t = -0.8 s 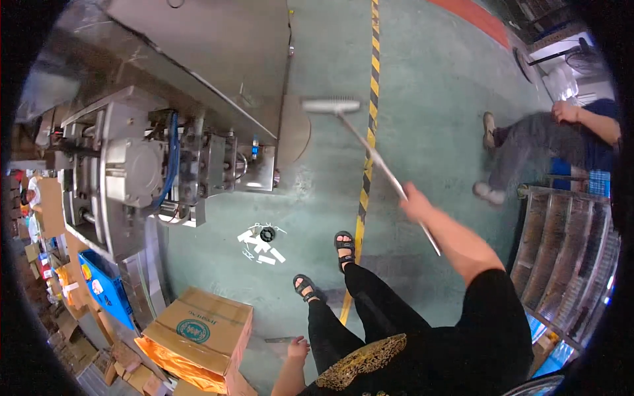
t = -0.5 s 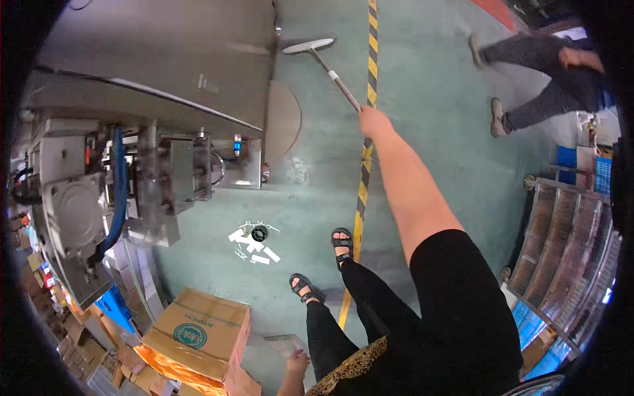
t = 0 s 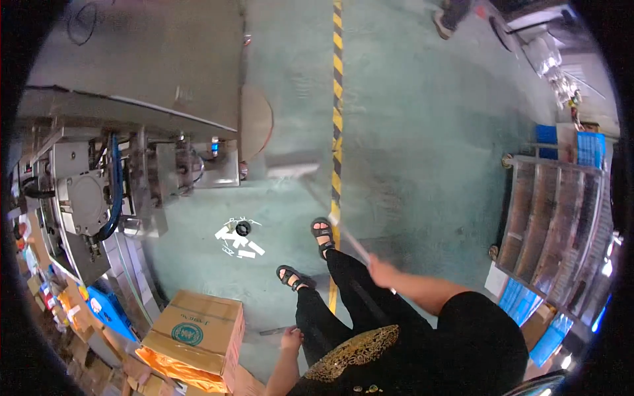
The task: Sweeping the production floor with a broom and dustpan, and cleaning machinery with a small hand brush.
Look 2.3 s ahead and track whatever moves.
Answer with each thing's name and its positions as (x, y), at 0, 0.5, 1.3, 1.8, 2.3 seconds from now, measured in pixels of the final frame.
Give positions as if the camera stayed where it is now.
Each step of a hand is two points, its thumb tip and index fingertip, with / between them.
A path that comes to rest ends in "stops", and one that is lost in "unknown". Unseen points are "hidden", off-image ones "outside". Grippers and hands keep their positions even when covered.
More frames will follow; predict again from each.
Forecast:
long-handled broom with white head: (331, 215) (400, 168) (314, 252) (250, 289) (165, 268)
left hand: (299, 331)/(298, 326) (293, 334)/(290, 331) (291, 343)/(290, 338) (301, 361)/(300, 358) (350, 364)/(350, 362)
right hand: (371, 263)/(373, 259) (425, 247)/(430, 233) (348, 308)/(352, 287) (317, 330)/(308, 310) (193, 272)/(193, 262)

